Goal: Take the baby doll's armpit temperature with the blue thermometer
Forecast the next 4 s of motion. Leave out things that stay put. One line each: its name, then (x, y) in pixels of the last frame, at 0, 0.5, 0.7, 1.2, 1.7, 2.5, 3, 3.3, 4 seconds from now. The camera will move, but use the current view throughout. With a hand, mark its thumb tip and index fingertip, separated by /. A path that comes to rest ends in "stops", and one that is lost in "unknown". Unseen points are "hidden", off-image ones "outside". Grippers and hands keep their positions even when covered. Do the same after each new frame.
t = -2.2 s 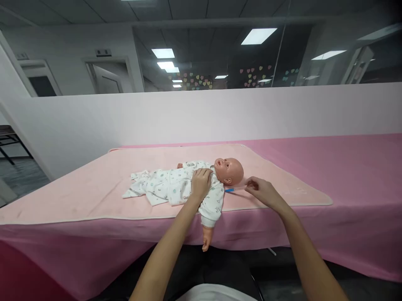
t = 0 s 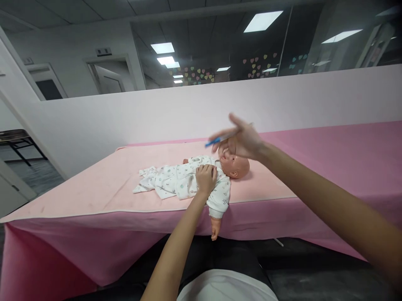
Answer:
thermometer with blue end: (222, 138) (218, 158) (221, 136) (238, 111) (221, 140) (230, 133) (228, 153) (248, 184) (242, 187)
right hand: (221, 122)/(213, 147) (215, 147)/(223, 153) (230, 116)/(227, 130) (229, 122)/(229, 124) (221, 139)/(222, 140) (226, 130)/(225, 132) (227, 140)/(228, 142) (250, 173)/(251, 175) (245, 181)/(245, 183)

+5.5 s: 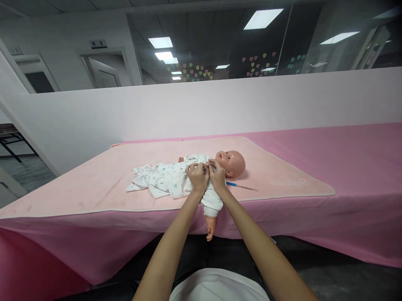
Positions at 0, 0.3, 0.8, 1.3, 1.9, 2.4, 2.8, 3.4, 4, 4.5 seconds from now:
left hand: (206, 166)/(206, 170) (206, 166)/(206, 170) (206, 167)/(205, 170) (206, 167)/(206, 169) (196, 169)/(198, 167) (195, 170)/(196, 169) stops
right hand: (211, 165)/(207, 160) (212, 165)/(208, 159) (212, 165)/(209, 157) (211, 165)/(208, 159) (213, 163)/(210, 161) (201, 169)/(194, 166) (200, 170)/(193, 167) (197, 169)/(192, 167) (197, 167)/(193, 169) (199, 169)/(195, 170)

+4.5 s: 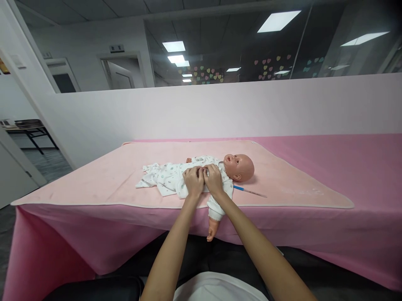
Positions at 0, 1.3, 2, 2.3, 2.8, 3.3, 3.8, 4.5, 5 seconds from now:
left hand: (200, 169)/(203, 169) (189, 175)/(191, 173) (190, 174)/(189, 170) (189, 176)/(189, 171) (191, 175)/(190, 171) (189, 175)/(186, 170) (180, 178)/(182, 172) (214, 171)/(214, 169) (215, 174)/(214, 169)
right hand: (206, 170)/(202, 170) (193, 176)/(193, 177) (195, 174)/(195, 174) (197, 173)/(196, 173) (196, 173)/(194, 174) (196, 173)/(195, 174) (206, 171)/(202, 169) (269, 201)/(266, 201) (272, 204)/(271, 201)

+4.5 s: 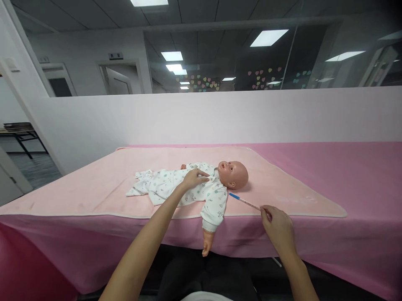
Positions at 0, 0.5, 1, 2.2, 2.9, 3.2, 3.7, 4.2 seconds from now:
thermometer with blue end: (246, 202) (249, 205) (220, 175) hidden (203, 160) hidden hidden hidden
left hand: (209, 179)/(209, 177) (210, 182)/(209, 176) (190, 158)/(191, 163) (202, 159)/(201, 158) (185, 155)/(192, 157) (180, 178)/(185, 177) (197, 167)/(195, 167) (196, 167)/(192, 170)
right hand: (264, 211)/(261, 210) (267, 214)/(266, 211) (234, 176)/(232, 173) (207, 166)/(206, 167) (212, 161)/(209, 162) (216, 175)/(212, 176) (242, 161)/(237, 164) (245, 164)/(234, 166)

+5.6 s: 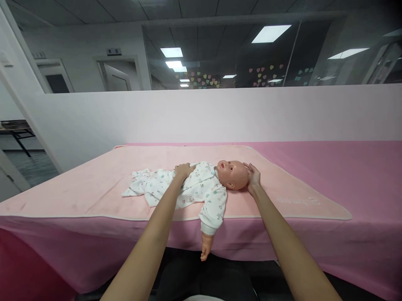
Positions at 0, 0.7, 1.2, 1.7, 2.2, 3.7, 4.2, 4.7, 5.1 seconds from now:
left hand: (195, 166)/(190, 169) (195, 167)/(190, 169) (212, 170)/(211, 167) (196, 157)/(196, 164) (198, 159)/(197, 164) (202, 165)/(202, 163) (208, 173)/(211, 171) (209, 171)/(210, 170) (210, 175)/(211, 172)
right hand: (249, 163)/(241, 163) (245, 163)/(230, 165) (245, 164)/(233, 166) (246, 167)/(243, 166) (208, 166)/(205, 168) (208, 174)/(206, 170) stops

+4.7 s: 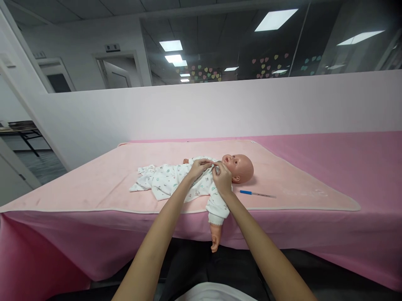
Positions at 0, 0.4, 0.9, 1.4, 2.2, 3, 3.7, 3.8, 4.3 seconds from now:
left hand: (214, 165)/(214, 164) (215, 169)/(215, 165) (213, 167)/(213, 167) (210, 167)/(212, 164) (199, 172)/(201, 167) (193, 173)/(198, 168) (179, 170)/(183, 173) (190, 172)/(192, 170) (198, 176)/(198, 174)
right hand: (215, 168)/(211, 164) (216, 167)/(213, 166) (217, 167)/(213, 167) (213, 168)/(211, 167) (215, 169)/(210, 166) (200, 175)/(195, 172) (202, 171)/(198, 170) stops

